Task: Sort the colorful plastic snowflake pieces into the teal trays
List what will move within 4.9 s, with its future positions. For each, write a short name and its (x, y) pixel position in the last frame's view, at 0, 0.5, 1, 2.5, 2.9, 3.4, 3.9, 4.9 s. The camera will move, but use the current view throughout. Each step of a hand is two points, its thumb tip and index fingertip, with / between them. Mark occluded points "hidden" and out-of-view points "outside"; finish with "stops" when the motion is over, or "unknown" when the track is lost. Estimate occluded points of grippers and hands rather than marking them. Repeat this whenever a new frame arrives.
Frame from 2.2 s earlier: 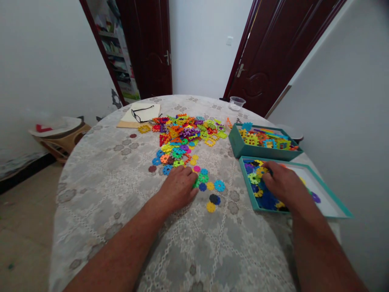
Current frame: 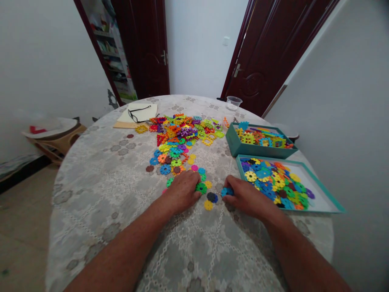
light blue snowflake piece: (226, 193) (210, 207) (211, 206) hidden hidden hidden hidden hidden
small dark blue snowflake piece: (215, 199) (215, 199) (215, 199) (215, 199) (215, 199) (218, 212) (226, 213) hidden
small yellow snowflake piece: (208, 205) (208, 205) (208, 205) (208, 205) (208, 205) (208, 205) (208, 205) (208, 186)
green snowflake piece: (201, 188) hidden hidden hidden hidden hidden (170, 185) (170, 185)
left hand: (199, 193)/(199, 186) (192, 182)/(193, 182) (192, 177)/(192, 179) (188, 168)/(186, 168) (175, 162)/(177, 163) (196, 183)/(197, 177) (199, 188)/(199, 184) (200, 190)/(202, 186)
right hand: (227, 195)/(228, 192) (213, 206)/(211, 197) (215, 212)/(211, 206) (274, 170)/(274, 169) (256, 164)/(253, 162) (219, 216)/(218, 211) (230, 218)/(227, 214) (209, 195)/(206, 190)

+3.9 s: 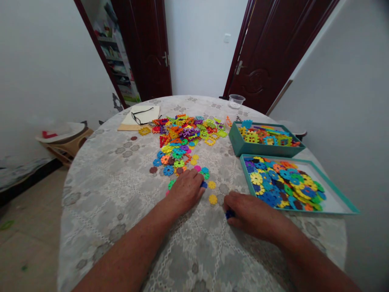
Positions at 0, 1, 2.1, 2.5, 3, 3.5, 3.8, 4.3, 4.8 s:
small yellow snowflake piece: (213, 199) (211, 187) hidden hidden hidden hidden hidden hidden hidden
green snowflake piece: (172, 185) (172, 185) (172, 185) (172, 185) (202, 194) (214, 182) stops
left hand: (203, 189)/(203, 185) (203, 191)/(206, 187) (177, 174)/(170, 152) (182, 175)/(176, 157) (205, 178)/(200, 166) (210, 226)/(205, 182) (212, 195)/(206, 170) (210, 190)/(209, 175) (208, 187)/(212, 180)
right hand: (235, 219)/(231, 215) (213, 196)/(209, 191) (219, 186)/(216, 175) (209, 189)/(206, 176) (210, 187)/(204, 180) (219, 184)/(216, 182) (223, 187)/(222, 186) (224, 189)/(223, 186) (228, 181)/(223, 179)

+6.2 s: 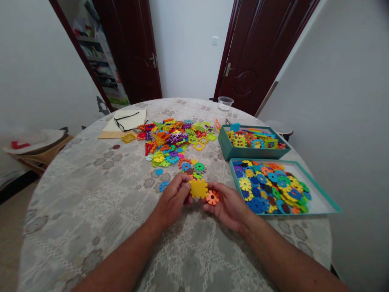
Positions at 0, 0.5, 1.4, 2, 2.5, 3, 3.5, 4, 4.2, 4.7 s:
green snowflake piece: (203, 191) (203, 191) (203, 191) (203, 191) (205, 192) (205, 189) (207, 186) (200, 202) stops
sky blue snowflake piece: (164, 187) (164, 187) (180, 190) (180, 191) (188, 192) (187, 195) (186, 197) stops
left hand: (191, 183)/(194, 186) (197, 193)/(200, 193) (181, 191)/(183, 185) (170, 190)/(171, 184) (180, 196)/(184, 188) (177, 199)/(180, 193) (176, 200)/(180, 194) (176, 201)/(178, 197) (178, 203)/(182, 199) (186, 201)/(196, 200)
right hand: (210, 183)/(203, 186) (253, 165)/(249, 159) (254, 140)/(246, 136) (215, 183)/(211, 177) (205, 196)/(204, 193) (205, 194)/(201, 186) (205, 192)/(203, 186) (200, 210)/(194, 201) (199, 208)/(197, 202) (197, 205)/(188, 194)

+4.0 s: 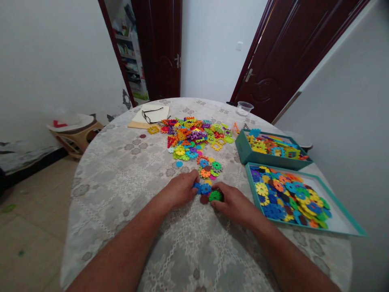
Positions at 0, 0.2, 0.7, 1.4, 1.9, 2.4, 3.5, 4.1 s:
green snowflake piece: (215, 196) (214, 196) (214, 194) (225, 188) (249, 180) hidden hidden hidden
sky blue snowflake piece: (205, 189) (206, 191) (210, 189) (212, 201) (212, 201) (212, 201) (221, 191) (217, 205)
small dark blue snowflake piece: hidden hidden hidden hidden (200, 193) (200, 193) (207, 199) (206, 201)
left hand: (195, 191)/(197, 188) (197, 193)/(201, 190) (205, 192)/(214, 194) (208, 186)/(211, 188) (203, 201)/(210, 190) (197, 197)/(201, 193) (206, 204)/(211, 198) (206, 206)/(209, 198)
right hand: (216, 203)/(211, 194) (215, 202)/(214, 196) (214, 198)/(207, 187) (221, 190)/(218, 190) (244, 183)/(244, 182) (245, 186)/(243, 182) (220, 194)/(218, 197) (218, 208)/(212, 205)

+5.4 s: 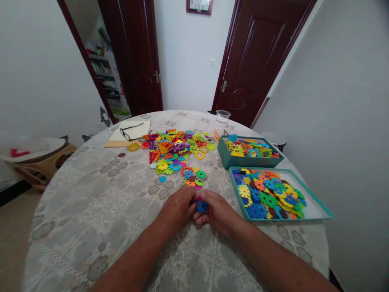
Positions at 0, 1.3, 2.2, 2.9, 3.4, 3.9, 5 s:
orange snowflake piece: (190, 182) (190, 182) hidden (196, 189) (199, 194) (209, 193) (205, 199)
lime green square lattice piece: hidden hidden hidden hidden hidden (186, 197) (174, 188)
left hand: (195, 205)/(194, 205) (193, 207)/(193, 204) (192, 196)/(194, 191) (193, 194)/(192, 195) (194, 199)/(197, 197) (182, 199)/(185, 197) (194, 201)/(195, 198)
right hand: (199, 193)/(196, 200) (241, 174)/(239, 173) (201, 199)/(201, 202) (198, 198)/(198, 198) (199, 199)/(194, 194) (207, 194)/(205, 191) (203, 202)/(202, 199)

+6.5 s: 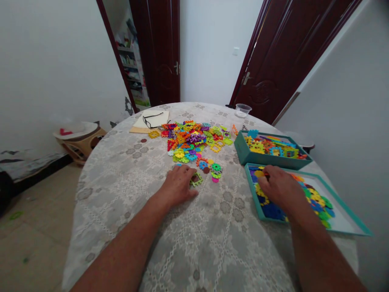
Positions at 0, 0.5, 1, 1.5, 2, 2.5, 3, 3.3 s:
lime green square lattice piece: (196, 180) (210, 182) (244, 169) hidden hidden hidden hidden hidden
green snowflake piece: (216, 168) (216, 168) (216, 168) (216, 168) (215, 167) (212, 184) (212, 187) (211, 189)
left hand: (195, 191)/(197, 175) (208, 191)/(210, 181) (192, 172)/(193, 173) (194, 182)/(195, 181) (194, 183)/(197, 182) (200, 187)/(207, 181) (201, 193)/(206, 189) (200, 190)/(201, 190)
right hand: (262, 177)/(263, 180) (223, 190)/(215, 182) (246, 169)/(241, 171) (244, 158)/(240, 156) (215, 172)/(216, 167) (217, 180)/(215, 187) (219, 185)/(213, 184) (218, 187)/(212, 186)

